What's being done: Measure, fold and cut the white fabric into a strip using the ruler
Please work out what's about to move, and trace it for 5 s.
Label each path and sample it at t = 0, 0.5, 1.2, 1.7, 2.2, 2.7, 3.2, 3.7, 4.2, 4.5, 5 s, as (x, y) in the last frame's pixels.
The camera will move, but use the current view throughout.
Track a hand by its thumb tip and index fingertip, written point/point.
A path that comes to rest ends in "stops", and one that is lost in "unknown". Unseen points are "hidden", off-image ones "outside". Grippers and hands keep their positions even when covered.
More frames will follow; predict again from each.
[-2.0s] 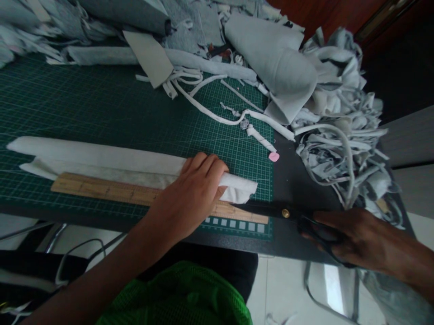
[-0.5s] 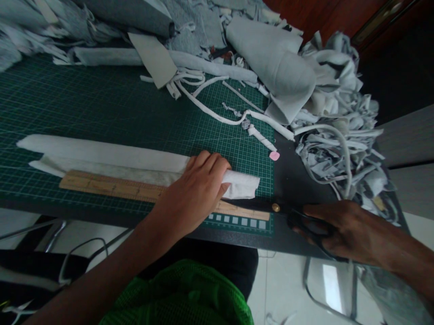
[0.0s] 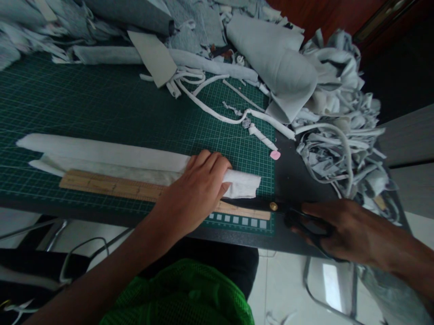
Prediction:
black tailor's scissors: (277, 208) (276, 207) (273, 206) (268, 205) (268, 206) (261, 203) (261, 205) (255, 204) (252, 201) (252, 201) (241, 199)
left hand: (221, 179)/(227, 179) (221, 181)/(228, 178) (222, 179)/(228, 177) (222, 180)/(228, 178) (223, 178)/(229, 177) (224, 172)/(222, 177) (223, 169)/(212, 179) (225, 169)/(210, 179) (223, 164)/(215, 170) (217, 156)/(216, 164) (223, 166)/(216, 170)
right hand: (314, 231)/(305, 233) (310, 230)/(306, 232) (307, 228)/(303, 231) (310, 233)/(301, 232) (318, 235)/(299, 230) (289, 226)/(296, 231) (308, 237)/(293, 233) (289, 231)/(288, 234) (298, 232)/(283, 228) (290, 231)/(287, 232) (280, 229)/(274, 227)

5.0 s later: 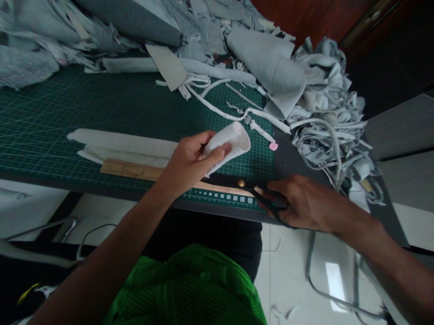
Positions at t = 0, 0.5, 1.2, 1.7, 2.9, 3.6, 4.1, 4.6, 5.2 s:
long white fabric piece: (168, 151) (158, 147) (149, 146) (146, 146) (144, 148) (144, 147) (122, 141) (117, 143) (126, 143)
black tailor's scissors: (245, 184) (244, 184) (242, 183) (236, 181) (234, 182) (232, 182) (231, 182) (228, 183) (281, 172)
left hand: (231, 150)/(224, 156) (224, 145)/(219, 143) (219, 136)/(217, 137) (216, 140)/(213, 140) (214, 147)/(213, 140) (211, 151)/(207, 147) (193, 127)/(183, 136) (186, 122)/(180, 129) (176, 145)/(177, 139)
right hand: (279, 206)/(274, 205) (281, 208)/(273, 205) (268, 204)/(270, 202) (259, 201)/(265, 200) (255, 203)/(264, 201) (250, 204)/(261, 201) (251, 201)/(261, 202) (246, 206)/(256, 202) (286, 197)/(299, 201)

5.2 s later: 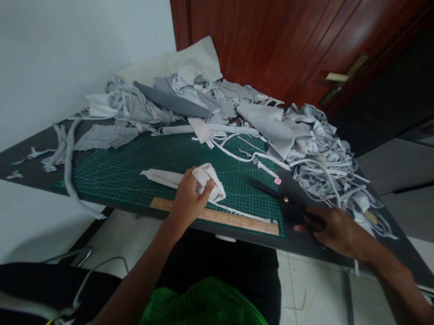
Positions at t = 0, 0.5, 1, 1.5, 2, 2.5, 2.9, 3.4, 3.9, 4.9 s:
long white fabric piece: (181, 181) (195, 180) (184, 185) (189, 184) (200, 186) (205, 185) (204, 181) (206, 189) (207, 185) (211, 188)
black tailor's scissors: (288, 201) (282, 188) stops
wooden ruler: (212, 216) (212, 216) (212, 216) (212, 216) (212, 216) (214, 214) (212, 217) (247, 226) (251, 203) (218, 208)
left hand: (210, 181)/(210, 177) (215, 201)/(219, 192) (212, 203)/(220, 187) (211, 196)/(215, 184) (191, 195)/(194, 193) (193, 199)/(213, 192) (193, 197)/(216, 189) (195, 198)/(209, 208) (194, 200)/(203, 210) (196, 190)/(209, 194)
right hand: (296, 224)/(308, 228) (302, 211)/(296, 201) (302, 199)/(294, 189) (227, 194)/(222, 191) (243, 181)/(243, 187) (240, 212)/(235, 207) (219, 226)/(215, 213) (261, 227)/(251, 222) (259, 208)/(248, 201) (226, 217)/(215, 204)

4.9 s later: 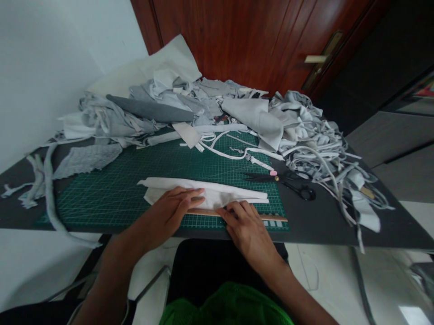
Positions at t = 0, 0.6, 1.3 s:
left hand: (192, 201)/(207, 201) (193, 215)/(202, 204) (146, 215)/(153, 209)

